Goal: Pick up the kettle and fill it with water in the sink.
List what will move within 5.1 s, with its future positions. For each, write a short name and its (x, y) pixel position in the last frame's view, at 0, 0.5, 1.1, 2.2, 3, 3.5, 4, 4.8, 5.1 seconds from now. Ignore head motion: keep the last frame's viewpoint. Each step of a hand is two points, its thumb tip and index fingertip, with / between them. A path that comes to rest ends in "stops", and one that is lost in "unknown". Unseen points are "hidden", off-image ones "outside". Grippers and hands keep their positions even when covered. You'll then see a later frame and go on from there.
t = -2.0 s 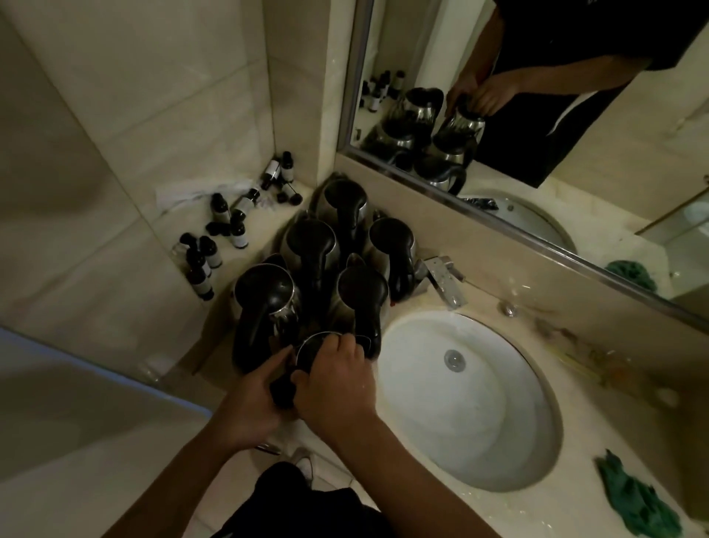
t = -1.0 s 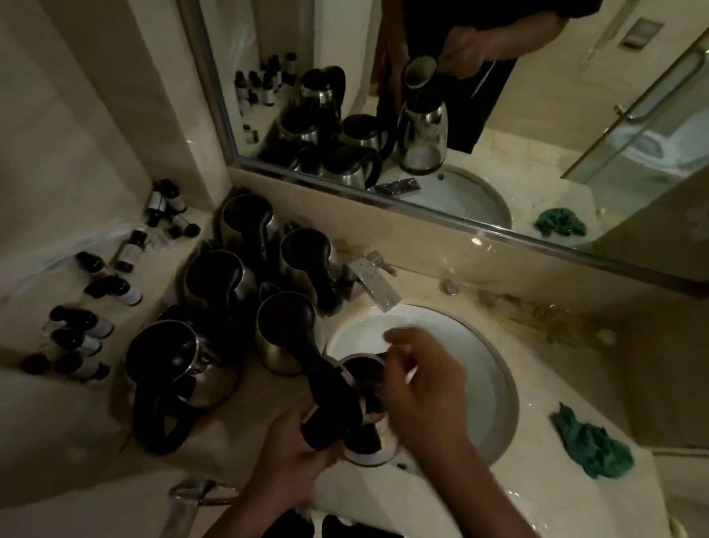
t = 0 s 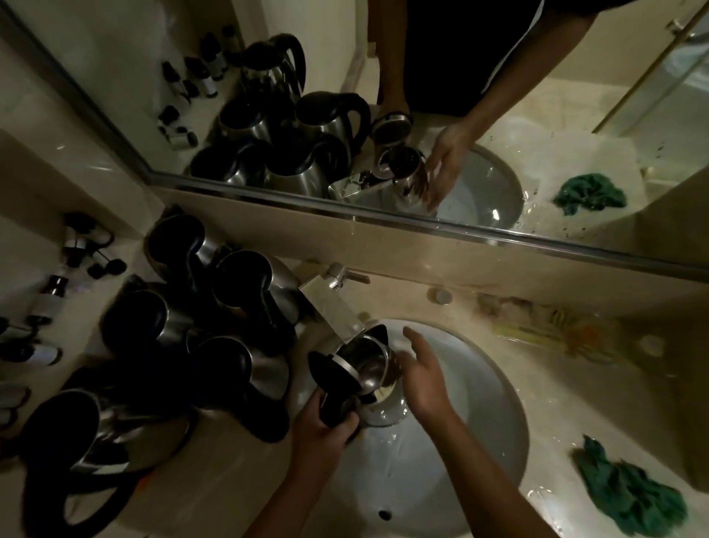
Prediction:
steel electric kettle with black lid and handle: (361, 379) (352, 361) (351, 368) (359, 369) (356, 365) (359, 365) (354, 363) stops
left hand: (358, 418)/(348, 390) (353, 394)/(346, 367) (379, 388)/(340, 356) (365, 390)/(358, 371) (366, 387)/(354, 362) (374, 387)/(358, 370) (365, 385)/(354, 362) stops
right hand: (396, 348)/(402, 328) (350, 390)/(378, 327) (356, 392)/(373, 329) (350, 409)/(382, 336) (351, 405)/(383, 332) stops

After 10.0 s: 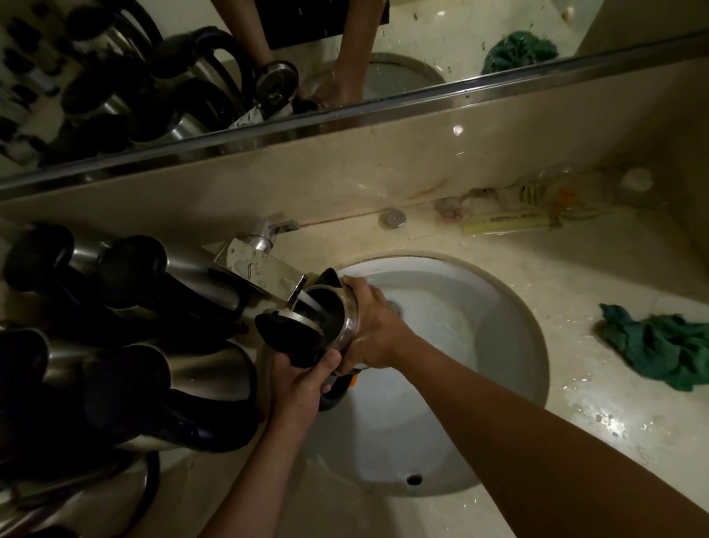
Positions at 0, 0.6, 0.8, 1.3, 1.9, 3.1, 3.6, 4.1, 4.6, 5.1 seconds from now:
steel electric kettle with black lid and handle: (315, 325) (318, 325) (317, 325) (318, 325) (332, 327) (326, 322) stops
left hand: (336, 352)/(318, 332) (338, 349)/(320, 329) (337, 351)/(321, 331) (343, 350)/(320, 328) (357, 352)/(327, 329) (350, 350)/(328, 329) (342, 353)/(323, 327) (343, 352)/(324, 325) stops
right hand: (332, 368)/(345, 279) (337, 368)/(347, 278) (337, 368)/(348, 278) (338, 368)/(348, 279) (348, 372)/(355, 283) (345, 369)/(354, 281) stops

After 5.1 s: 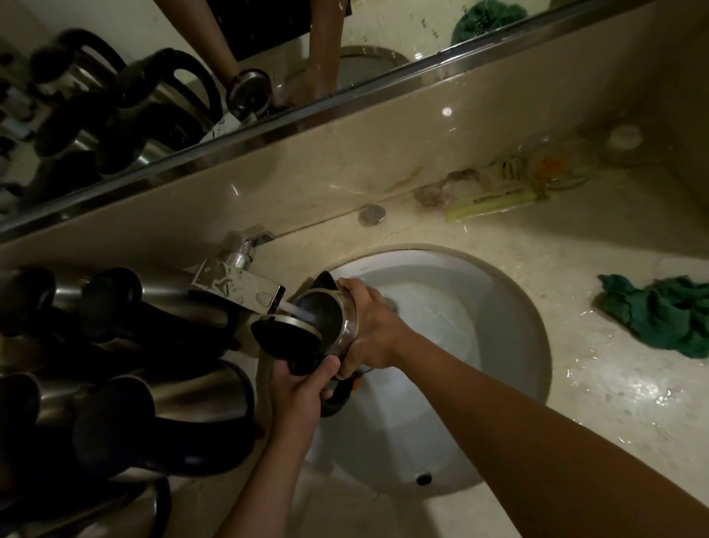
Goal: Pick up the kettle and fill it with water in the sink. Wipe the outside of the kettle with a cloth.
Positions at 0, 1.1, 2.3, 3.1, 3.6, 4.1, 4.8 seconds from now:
steel electric kettle with black lid and handle: (314, 329) (312, 328) (309, 328) (340, 344) (331, 373) (341, 384) (356, 376)
green cloth: (657, 313) (657, 313) (657, 313) (657, 313) (657, 313) (657, 313) outside
left hand: (336, 361)/(310, 333) (332, 361)/(312, 335) (328, 362)/(309, 333) (350, 378)/(320, 343) (353, 397)/(334, 362) (363, 418)/(308, 362) (368, 419)/(361, 436)
right hand: (338, 372)/(341, 281) (338, 372)/(341, 280) (328, 375)/(337, 280) (238, 244)/(248, 235) (275, 346)/(262, 310) (356, 432)/(341, 359) (604, 310)/(651, 276)

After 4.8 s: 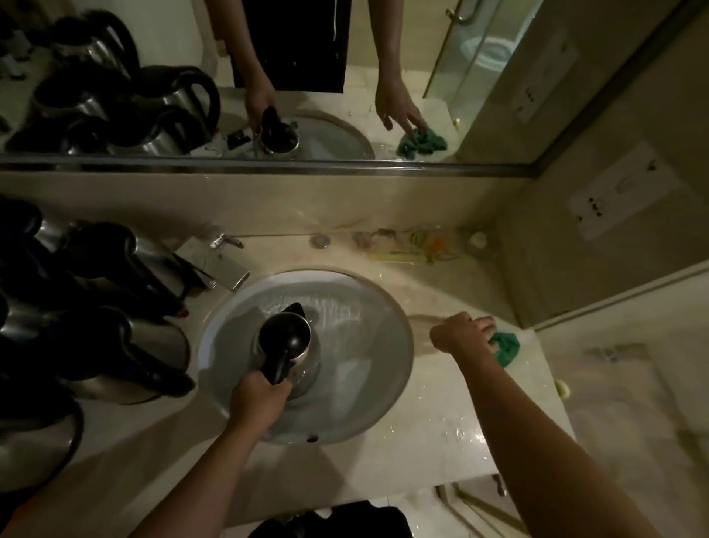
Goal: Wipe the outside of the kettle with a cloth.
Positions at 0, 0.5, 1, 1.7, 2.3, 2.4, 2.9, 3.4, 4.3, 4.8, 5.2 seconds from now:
steel electric kettle with black lid and handle: (286, 349) (293, 344) (312, 337) (290, 422) (281, 395) (282, 393) (294, 386) (292, 316) (285, 300) (290, 291) (288, 290)
green cloth: (498, 346) (440, 346) (367, 318) (281, 359) (299, 346) (299, 348) (313, 344) (323, 256) (323, 291) (338, 285) (337, 248)
left hand: (287, 382)/(280, 392) (307, 385)/(291, 385) (300, 350)/(293, 347) (291, 417)/(282, 404) (302, 399)/(231, 365) (307, 405)/(250, 357) (300, 401)/(277, 346) (289, 330)/(290, 267) (277, 322)/(276, 260) (277, 314)/(282, 251) (271, 312)/(275, 247)
right hand: (446, 332)/(473, 319) (420, 340)/(422, 344) (361, 299)/(357, 300) (296, 346)/(281, 341) (315, 345)/(308, 320) (311, 352)/(304, 324) (319, 354)/(322, 321) (337, 263)/(330, 225) (327, 313)/(333, 250) (341, 311)/(350, 245) (347, 242)/(319, 211)

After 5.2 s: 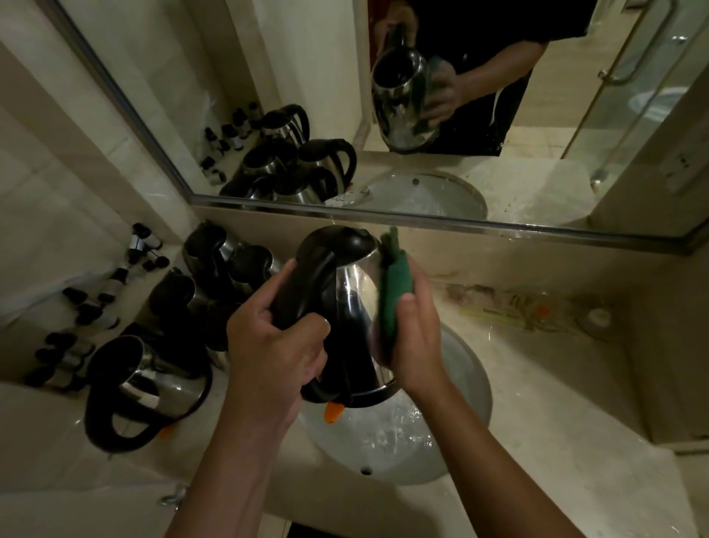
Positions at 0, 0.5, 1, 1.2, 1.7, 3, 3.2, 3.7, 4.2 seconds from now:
steel electric kettle with black lid and handle: (343, 315) (360, 298) (355, 299) (352, 305) (329, 322) (362, 286) (355, 279) (364, 293) (371, 306)
green cloth: (393, 291) (381, 341) (370, 384) (405, 352) (368, 310) (340, 382) (348, 380) (408, 335) (414, 258)
left hand: (324, 328)/(334, 280) (329, 311)/(328, 238) (330, 321)/(316, 254) (335, 338)/(314, 268) (324, 350)/(315, 282) (311, 298)/(316, 234) (320, 302)/(317, 230) (345, 324)/(332, 250) (346, 336)/(345, 253)
right hand: (402, 288)/(388, 259) (367, 304)/(341, 312) (390, 353)/(345, 331) (420, 327)/(381, 314) (349, 351)/(368, 300) (358, 322)/(338, 330) (356, 348)/(319, 327) (417, 323)/(406, 321) (423, 251)/(411, 224)

